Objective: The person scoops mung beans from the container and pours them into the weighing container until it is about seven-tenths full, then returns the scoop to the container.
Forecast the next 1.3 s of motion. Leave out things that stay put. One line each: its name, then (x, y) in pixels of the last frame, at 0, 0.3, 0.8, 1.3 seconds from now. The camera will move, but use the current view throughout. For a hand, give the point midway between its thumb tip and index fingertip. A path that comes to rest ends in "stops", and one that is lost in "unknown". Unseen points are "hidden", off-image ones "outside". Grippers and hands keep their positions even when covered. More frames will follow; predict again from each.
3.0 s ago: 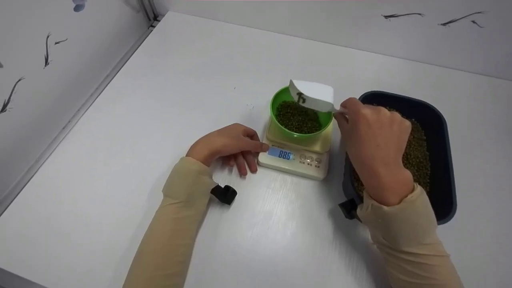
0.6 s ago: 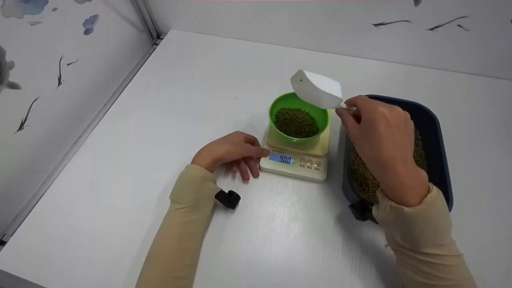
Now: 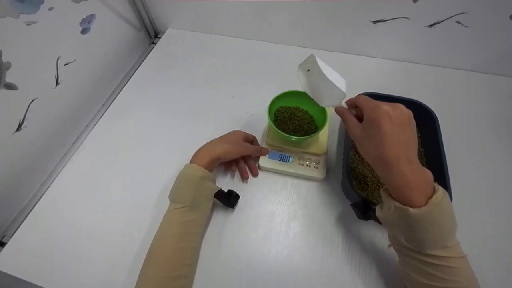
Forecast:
white plastic scoop: (324, 84) (348, 83) (396, 94) (394, 124)
right hand: (346, 110) (364, 115) (407, 128) (403, 148)

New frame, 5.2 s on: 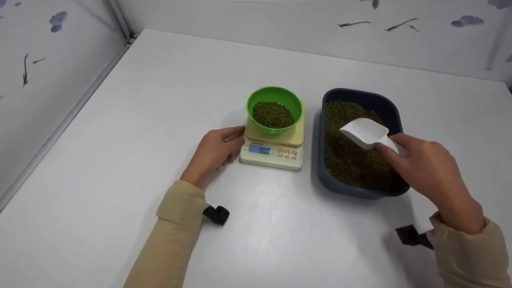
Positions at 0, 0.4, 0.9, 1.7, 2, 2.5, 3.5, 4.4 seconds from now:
white plastic scoop: (368, 134) (387, 154) (385, 167) (360, 155) (355, 152) (344, 144) stops
right hand: (385, 147) (410, 160) (406, 172) (379, 171) (374, 171) (361, 166) stops

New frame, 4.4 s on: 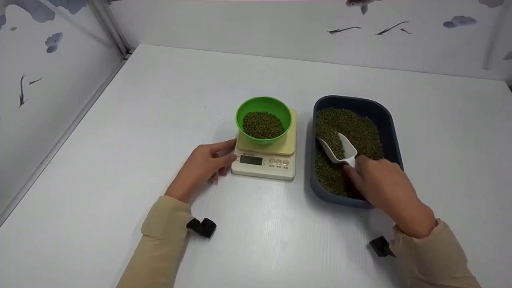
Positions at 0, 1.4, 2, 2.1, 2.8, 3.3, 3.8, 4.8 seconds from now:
white plastic scoop: (339, 150) (353, 132) (359, 126) (359, 126) (353, 131) (338, 131) (315, 129) (284, 112)
right hand: (356, 175) (369, 165) (372, 160) (372, 161) (371, 164) (362, 162) (339, 156) (314, 135)

